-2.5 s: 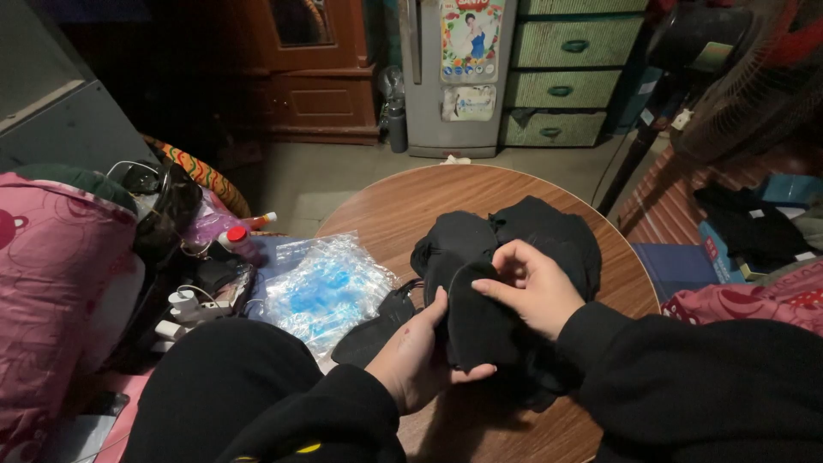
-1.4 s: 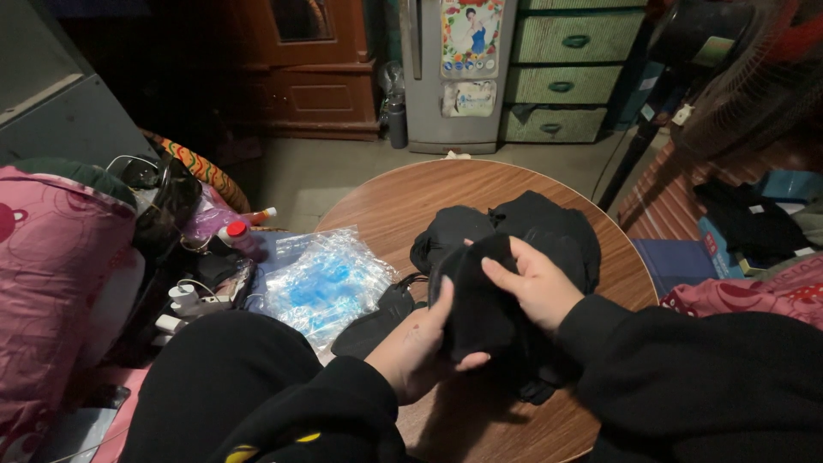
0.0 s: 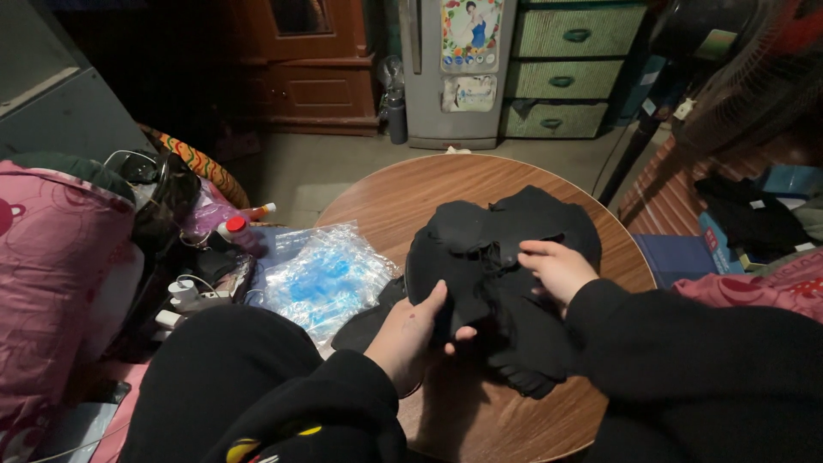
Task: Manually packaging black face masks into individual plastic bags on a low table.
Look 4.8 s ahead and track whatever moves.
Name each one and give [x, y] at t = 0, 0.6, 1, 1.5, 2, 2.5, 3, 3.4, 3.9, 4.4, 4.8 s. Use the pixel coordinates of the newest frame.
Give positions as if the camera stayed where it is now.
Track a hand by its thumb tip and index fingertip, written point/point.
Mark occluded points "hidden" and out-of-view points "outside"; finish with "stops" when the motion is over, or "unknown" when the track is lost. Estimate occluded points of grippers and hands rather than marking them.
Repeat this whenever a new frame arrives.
stack of black face masks: [446, 286] [446, 292] [437, 286] [465, 309] [470, 296] [469, 295] [447, 284] [441, 281] stops
black face mask: [530, 293] [523, 278] [495, 269] [479, 292] hidden hidden hidden hidden hidden hidden hidden
black face mask: hidden hidden hidden hidden hidden hidden hidden [540, 270] [539, 269] [535, 229] [528, 219]
left hand: [439, 283]/[460, 295] [439, 288]/[464, 304] [445, 289]/[470, 304] [421, 261]/[481, 287] [472, 295]/[485, 306] [467, 298]/[483, 312] [439, 279]/[463, 293] [435, 277]/[458, 292] [436, 279]/[460, 295] stops
right hand: [525, 256]/[520, 248] [521, 240]/[525, 221] [517, 237]/[512, 222] [489, 270]/[487, 262] [485, 274]/[484, 266] [482, 277]/[481, 260] [508, 258]/[509, 243] [551, 270]/[579, 258] [543, 298]/[572, 269] [545, 254]/[552, 247] [551, 206]/[550, 196]

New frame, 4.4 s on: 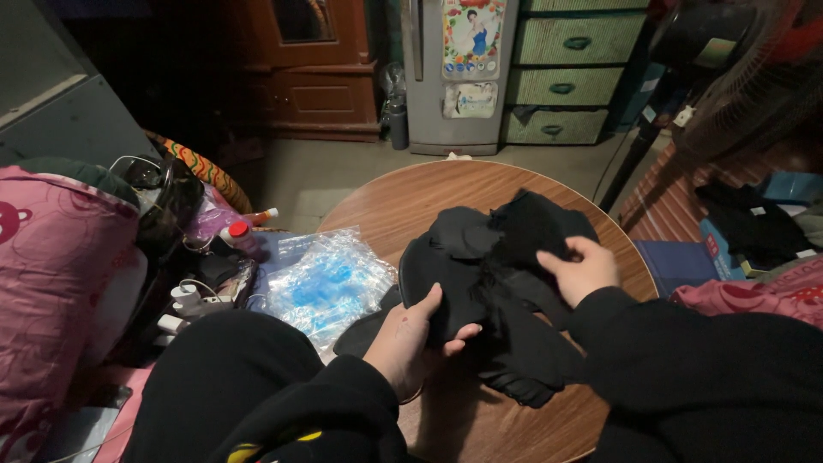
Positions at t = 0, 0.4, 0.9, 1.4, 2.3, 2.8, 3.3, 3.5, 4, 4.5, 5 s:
stack of black face masks: [441, 286] [441, 292] [449, 296] [466, 318] [475, 301] [457, 291] [451, 286] [451, 288] [450, 289] [449, 290] [450, 300]
black face mask: [535, 234] [528, 224] [497, 309] [487, 309] hidden hidden hidden hidden hidden hidden hidden
black face mask: hidden hidden hidden hidden hidden hidden [543, 269] [542, 269] [530, 270] [520, 214] [486, 301]
left hand: [432, 284]/[453, 298] [432, 287]/[455, 303] [469, 307]/[489, 322] [430, 266]/[480, 295] [474, 307]/[487, 308] [454, 298]/[466, 305] [449, 296]/[463, 304] [451, 298]/[463, 306] [448, 298]/[463, 308] [439, 290]/[461, 306] [466, 309]/[487, 312]
right hand: [545, 259]/[552, 252] [551, 211]/[550, 201] [493, 278]/[483, 263] [483, 280]/[486, 268] [479, 281]/[488, 261] [529, 251]/[537, 235] [560, 288]/[586, 278] [553, 294]/[580, 280] [537, 310]/[553, 296] [537, 227]/[545, 217] [493, 271]/[490, 251]

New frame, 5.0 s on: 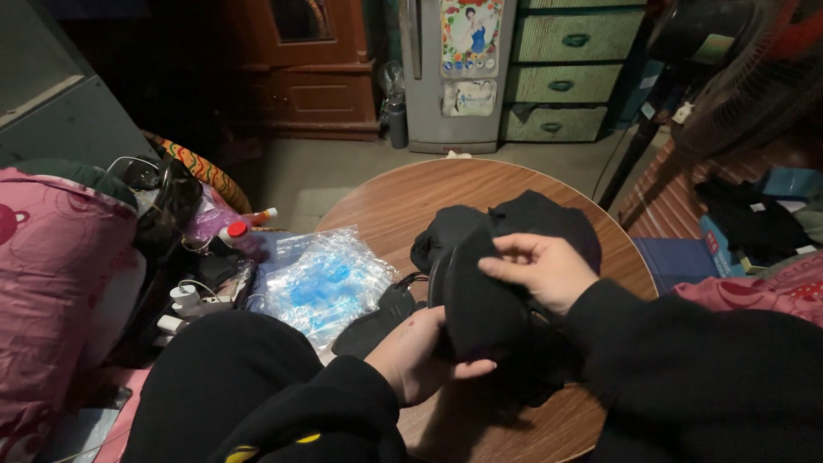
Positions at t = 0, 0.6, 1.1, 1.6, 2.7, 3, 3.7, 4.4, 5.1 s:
stack of black face masks: [446, 298] [471, 307] [468, 301] [464, 296] [444, 282] [442, 282] [433, 280] [470, 309] [468, 300]
black face mask: hidden hidden hidden hidden [532, 266] [528, 259] [491, 257] [483, 304] hidden
left hand: [463, 307]/[484, 310] [423, 263]/[474, 287] [463, 296]/[478, 303] [453, 291]/[469, 307] [429, 274]/[454, 299] [424, 272]/[451, 297] [433, 281]/[460, 301] [460, 278]/[496, 319] [470, 298]/[483, 315]
right hand: [490, 268]/[487, 248] [479, 280]/[481, 256] [475, 280]/[483, 258] [480, 284]/[475, 262] [535, 297]/[557, 273] [537, 283]/[546, 267] [526, 226]/[522, 204] [483, 271]/[486, 263] [480, 275]/[479, 262]

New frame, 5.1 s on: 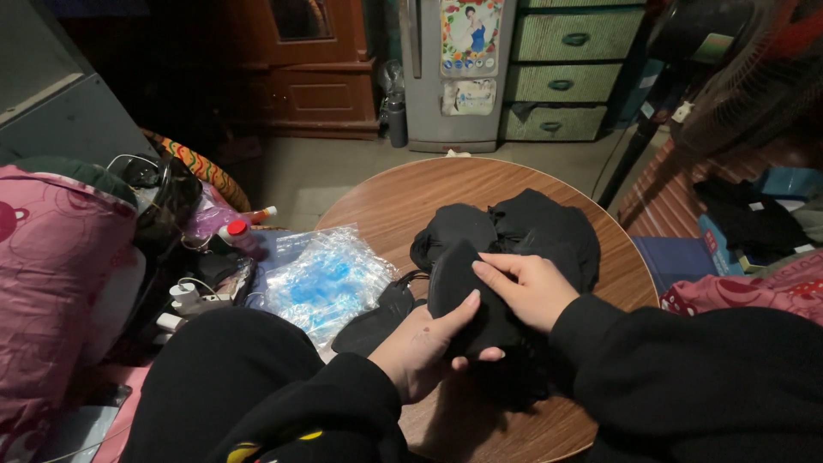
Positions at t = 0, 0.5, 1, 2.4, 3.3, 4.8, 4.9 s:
stack of black face masks: [469, 298] [471, 292] [379, 241] [392, 257] [397, 259] [440, 261] [427, 254]
black face mask: hidden hidden [515, 345] [511, 340] [505, 333] [491, 295] [476, 277]
left hand: [472, 295]/[485, 313] [473, 306]/[480, 321] [374, 235]/[386, 256] [383, 254]/[392, 271] [390, 258]/[397, 278] [448, 277]/[448, 293] [434, 264]/[436, 280]
right hand: [482, 273]/[480, 260] [480, 282]/[472, 261] [507, 261]/[510, 268] [505, 359]/[523, 319] [504, 351]/[513, 305] [477, 277]/[491, 258] [484, 270]/[496, 259]

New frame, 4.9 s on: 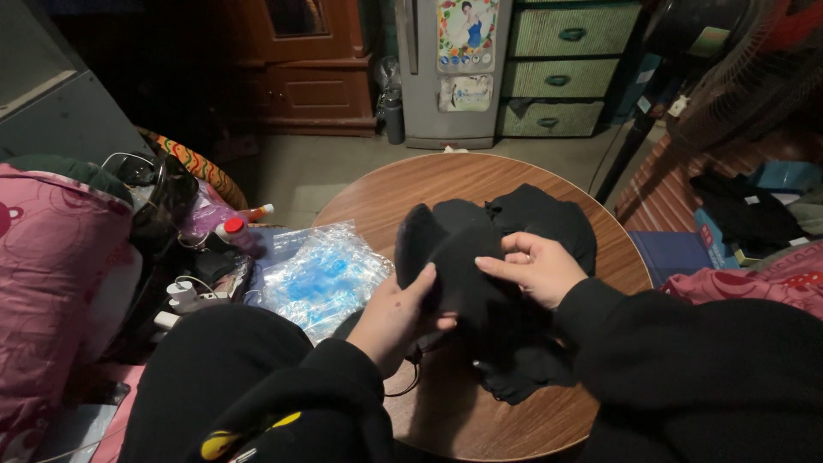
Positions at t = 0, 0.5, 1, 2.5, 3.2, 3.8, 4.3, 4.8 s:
stack of black face masks: [424, 251] [434, 274] [467, 287] [476, 273] [475, 275] [473, 284] [492, 290] [476, 287]
clear plastic bag: hidden hidden [321, 277] [321, 277] [322, 277] [405, 238] [474, 259] [461, 264]
left hand: [431, 261]/[433, 276] [459, 282]/[463, 291] [426, 249]/[470, 279] [395, 332]/[378, 325] [396, 324]/[369, 311] [430, 281]/[420, 238] [469, 305]/[479, 259] [449, 255]/[424, 282]
right hand: [481, 266]/[494, 255] [487, 248]/[494, 236] [485, 261]/[486, 253] [479, 260]/[485, 246] [475, 264]/[483, 252] [476, 292]/[481, 271] [488, 292]/[485, 268] [503, 287]/[483, 268]

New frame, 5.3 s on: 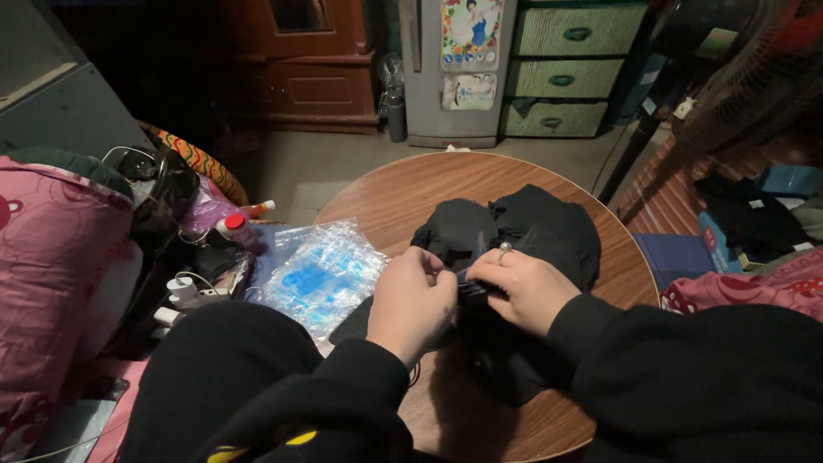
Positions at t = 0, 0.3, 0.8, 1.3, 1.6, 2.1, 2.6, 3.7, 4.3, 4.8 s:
stack of black face masks: [476, 293] [475, 295] [464, 292] [445, 300] [475, 257] [483, 265] [479, 284] [477, 286] [467, 302] [473, 310]
clear plastic bag: [463, 268] [460, 266] [436, 256] [428, 233] [426, 218] [442, 237] [441, 242] [411, 223] [455, 245] [449, 260]
left hand: [444, 275]/[439, 276] [437, 281]/[438, 289] [381, 248]/[385, 265] [347, 230]/[355, 236] [363, 229]/[375, 234] [437, 249]/[419, 244] [421, 264]/[413, 248] [358, 227]/[394, 240] [446, 273]/[452, 264] [449, 268]/[448, 253]
right hand: [492, 294]/[473, 278] [491, 291]/[472, 278] [488, 291]/[470, 275] [470, 303]/[465, 277] [498, 240]/[494, 227] [493, 246]/[498, 241] [473, 266]/[480, 249] [478, 268]/[484, 256] [462, 311]/[473, 291] [468, 308]/[471, 288]

